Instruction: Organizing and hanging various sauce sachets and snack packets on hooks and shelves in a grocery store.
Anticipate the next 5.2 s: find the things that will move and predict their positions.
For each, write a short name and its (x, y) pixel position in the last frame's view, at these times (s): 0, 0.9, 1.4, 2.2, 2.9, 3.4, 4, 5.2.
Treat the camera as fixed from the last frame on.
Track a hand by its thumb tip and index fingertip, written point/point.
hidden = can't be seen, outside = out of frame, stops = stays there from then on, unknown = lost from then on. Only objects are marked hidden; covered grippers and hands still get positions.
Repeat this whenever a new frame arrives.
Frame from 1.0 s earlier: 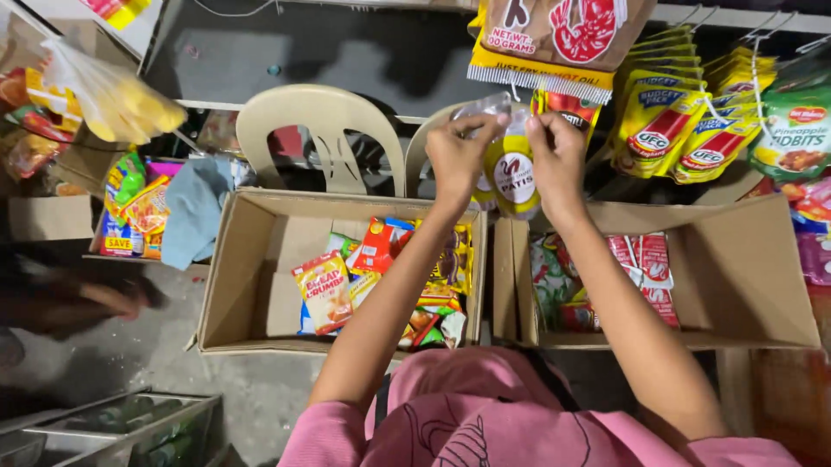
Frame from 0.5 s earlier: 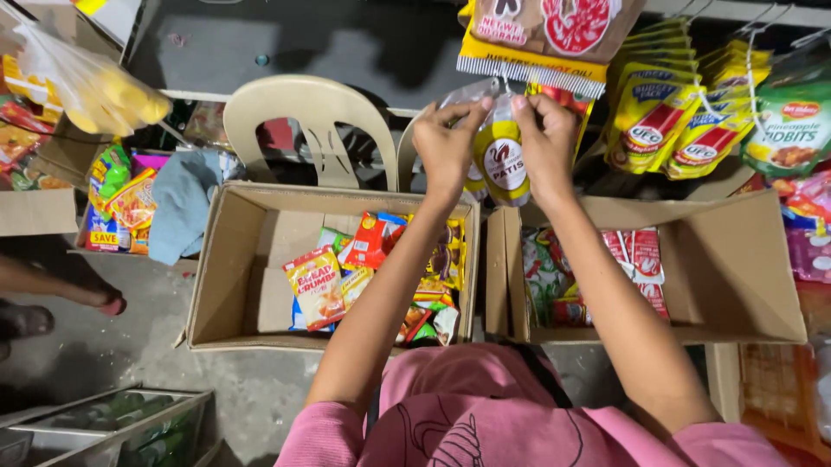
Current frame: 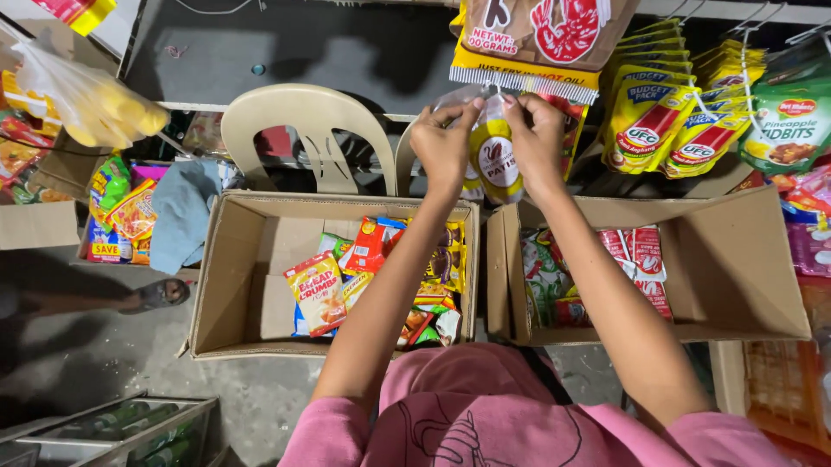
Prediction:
yellow patis fish sauce sachet: (470, 156) (437, 133) (468, 157) (505, 175) (511, 163) hidden hidden hidden
left hand: (478, 101)/(466, 104) (431, 97)/(423, 90) (467, 129)/(471, 115) (503, 128)/(499, 130) (501, 115)/(496, 121) (497, 109)/(499, 83) (500, 101)/(505, 63) (554, 296)/(571, 266)
right hand: (506, 100)/(502, 115) (537, 56)/(525, 49) (552, 77)/(541, 71) (523, 139)/(515, 147) (527, 123)/(521, 127) (518, 98)/(514, 97) (514, 103)/(511, 104) (606, 313)/(609, 312)

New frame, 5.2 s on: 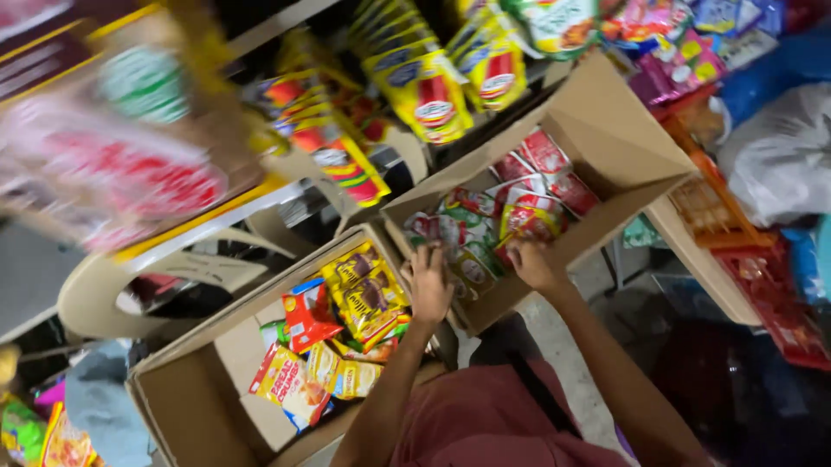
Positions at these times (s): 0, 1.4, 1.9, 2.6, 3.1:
yellow and white patis sachet: (470, 271) (470, 274) (486, 257) (426, 248) (437, 255)
left hand: (448, 282)/(442, 248) (466, 288)/(453, 283) (488, 282)/(482, 282) (437, 260)/(424, 253) (440, 270)/(437, 251)
right hand: (510, 252)/(513, 248) (457, 265)/(458, 268) (477, 246)/(472, 251) (430, 273)/(432, 275) (460, 258)/(460, 255)

